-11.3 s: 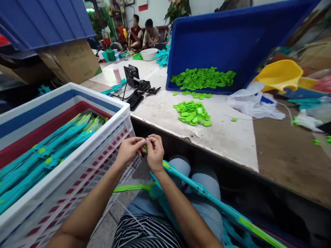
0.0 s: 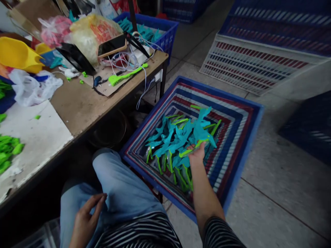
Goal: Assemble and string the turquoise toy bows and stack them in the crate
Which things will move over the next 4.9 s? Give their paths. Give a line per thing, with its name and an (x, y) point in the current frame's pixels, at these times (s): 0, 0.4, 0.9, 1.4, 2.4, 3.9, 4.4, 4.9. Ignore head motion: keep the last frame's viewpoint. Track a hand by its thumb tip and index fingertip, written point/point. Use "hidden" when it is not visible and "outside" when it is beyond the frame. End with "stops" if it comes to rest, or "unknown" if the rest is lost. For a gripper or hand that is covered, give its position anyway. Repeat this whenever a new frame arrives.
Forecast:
turquoise toy bow with green tips: (201, 130) (242, 95) outside outside (75, 199) (76, 201) (81, 195) (71, 205)
small green plastic cap: hidden hidden hidden hidden (34, 175) hidden (91, 186) hidden
small green plastic cap: hidden hidden hidden hidden hidden hidden outside (39, 153)
left hand: (104, 200)/(106, 197) (86, 217)/(93, 210) unknown
right hand: (205, 140)/(194, 141) (238, 164)/(211, 159) (83, 236)/(71, 219) outside (34, 178)/(32, 176) unknown

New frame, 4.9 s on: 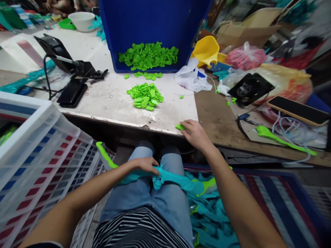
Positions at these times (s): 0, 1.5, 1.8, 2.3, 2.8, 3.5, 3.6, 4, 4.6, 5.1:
turquoise toy bow with green tips: (158, 176) (159, 176) (157, 174) (153, 167) (154, 167) (153, 170) stops
small green plastic cap: (179, 127) (158, 177) (156, 178) (153, 163) (154, 164) (155, 168) stops
white bow string: hidden hidden hidden hidden (207, 90) (231, 164) (231, 160) (252, 160) (188, 146) (247, 144)
left hand: (159, 175)/(156, 174) (162, 175)/(157, 171) (159, 175)/(157, 169) (147, 171)/(158, 170) (154, 170)/(162, 162) (215, 92)/(212, 102) (226, 89)/(225, 99) (251, 111)/(253, 123) (185, 131)/(175, 142) (235, 87)/(232, 101)
right hand: (179, 128)/(178, 123) (155, 179)/(160, 162) (153, 178)/(158, 162) (192, 109)/(187, 109) (194, 97)/(192, 97) (244, 205)/(235, 208) (243, 218)/(234, 222) (251, 190)/(240, 185) (206, 93)/(202, 94) (260, 180)/(239, 174)

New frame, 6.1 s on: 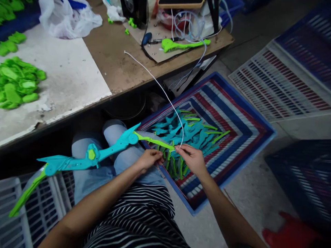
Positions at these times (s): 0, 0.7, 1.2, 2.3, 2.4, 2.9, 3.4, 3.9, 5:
turquoise toy bow with green tips: (93, 158) (92, 156) (95, 155) (126, 156) (125, 163) (121, 163) (121, 165) (121, 165) hidden
white bow string: (163, 90) (153, 93) (120, 163) (40, 235) (32, 237) (55, 202) (59, 195) (59, 198) (60, 203)
left hand: (165, 153)/(164, 157) (174, 152)/(172, 154) (47, 179)/(40, 186) outside/(4, 213) outside outside outside outside outside
right hand: (176, 148)/(173, 149) (170, 151)/(168, 149) (170, 151)/(181, 134) (71, 167)/(61, 160) (72, 166)/(66, 157) (67, 168)/(69, 157) (70, 168)/(71, 158) outside outside

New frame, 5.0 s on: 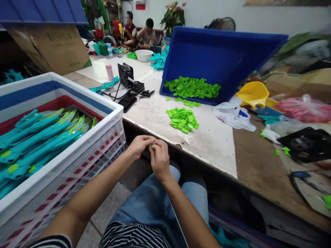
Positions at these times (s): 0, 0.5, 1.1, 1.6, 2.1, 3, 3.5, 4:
turquoise toy bow with green tips: hidden (171, 206) (174, 211) (180, 235) outside (222, 207) (121, 97) outside
white bow string: (178, 222) (170, 206) (176, 214) (159, 212) (156, 228) (186, 196) (71, 94) outside
left hand: (156, 138)/(155, 141) (154, 138)/(150, 140) (152, 142)/(149, 145) (150, 152)/(147, 153) (145, 160)/(146, 161) (145, 186)/(145, 182) outside unknown
right hand: (152, 147)/(148, 148) (155, 143)/(153, 146) (151, 144)/(148, 143) (150, 150)/(149, 153) (154, 159)/(152, 161) (208, 200)/(202, 178) unknown

